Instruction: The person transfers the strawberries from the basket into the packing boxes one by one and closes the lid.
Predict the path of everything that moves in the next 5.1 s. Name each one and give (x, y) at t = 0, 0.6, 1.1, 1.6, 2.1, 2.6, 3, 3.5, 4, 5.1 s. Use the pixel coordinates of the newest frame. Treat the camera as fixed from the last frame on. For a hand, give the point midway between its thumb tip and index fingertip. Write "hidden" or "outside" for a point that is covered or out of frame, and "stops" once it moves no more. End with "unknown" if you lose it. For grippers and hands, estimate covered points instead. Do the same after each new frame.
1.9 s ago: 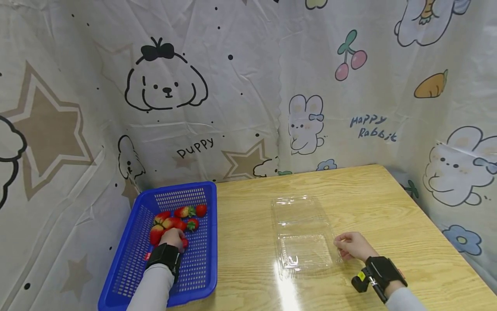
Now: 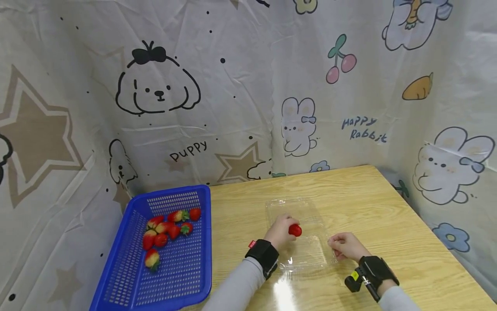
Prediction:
large red strawberry with pale shoulder: (294, 230) (297, 251) (297, 253) (295, 253) (287, 245) stops
round red strawberry with green leaves: (186, 229) (186, 229) (186, 229) (186, 229) (186, 229) (186, 229) (186, 229) (191, 228) (191, 229) (253, 187)
left hand: (290, 227) (290, 249) (289, 249) (291, 246) (282, 192) (221, 174) (188, 199) (190, 226) (189, 228) (250, 186)

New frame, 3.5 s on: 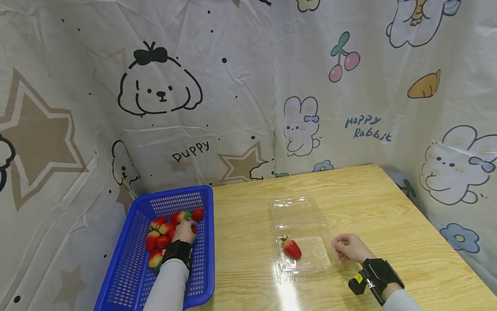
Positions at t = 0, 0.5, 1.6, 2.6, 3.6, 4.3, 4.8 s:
round red strawberry with green leaves: (193, 229) (193, 230) (255, 188) (309, 253) (306, 258) stops
left hand: (193, 227) (192, 228) (252, 187) (303, 250) (300, 255) (292, 212) (239, 172)

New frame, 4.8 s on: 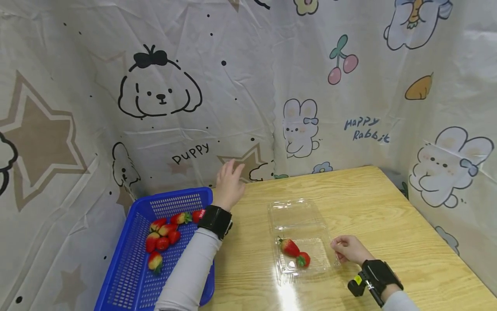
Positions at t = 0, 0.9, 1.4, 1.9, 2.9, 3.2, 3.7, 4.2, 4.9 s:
small red strawberry with thin stem: (196, 217) (199, 216) (201, 215) (200, 218) (249, 183) (281, 202) (301, 240) (300, 253) (300, 252)
left hand: (238, 174) (203, 210) (202, 219) (198, 219) (247, 183) (278, 200) (298, 237) (295, 251) (295, 250)

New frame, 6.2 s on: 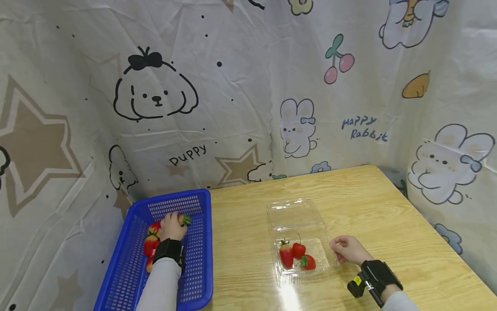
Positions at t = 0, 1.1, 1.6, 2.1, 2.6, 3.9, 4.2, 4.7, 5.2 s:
plump red strawberry: hidden hidden hidden hidden (216, 201) (301, 256) (299, 258) (298, 261) (297, 262)
left hand: (179, 216) (180, 235) (183, 238) (181, 227) (211, 202) (296, 253) (293, 256) (291, 259) (293, 251)

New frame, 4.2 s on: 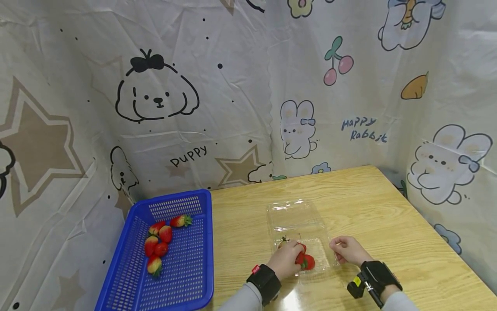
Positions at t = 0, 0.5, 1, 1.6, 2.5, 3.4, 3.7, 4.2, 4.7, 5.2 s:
long strawberry with yellow leafy top: (180, 221) (180, 221) (180, 221) (180, 221) (187, 220) (185, 229) (186, 228) (184, 203) (235, 182) (286, 216)
left hand: (294, 256) (292, 259) (293, 251) (233, 182) (187, 217) (182, 224) (183, 224) (183, 204) (235, 182) (283, 215)

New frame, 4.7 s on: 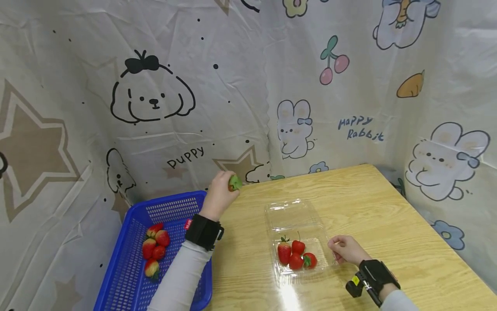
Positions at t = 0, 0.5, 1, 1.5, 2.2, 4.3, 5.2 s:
long strawberry with yellow leafy top: (232, 183) (284, 216) (295, 245) (297, 251) (292, 248) stops
small round red strawberry: (158, 252) (158, 252) (158, 252) (158, 252) (158, 252) hidden (220, 201)
left hand: (232, 183) (281, 215) (288, 243) (288, 248) (286, 236) (165, 240) (219, 198)

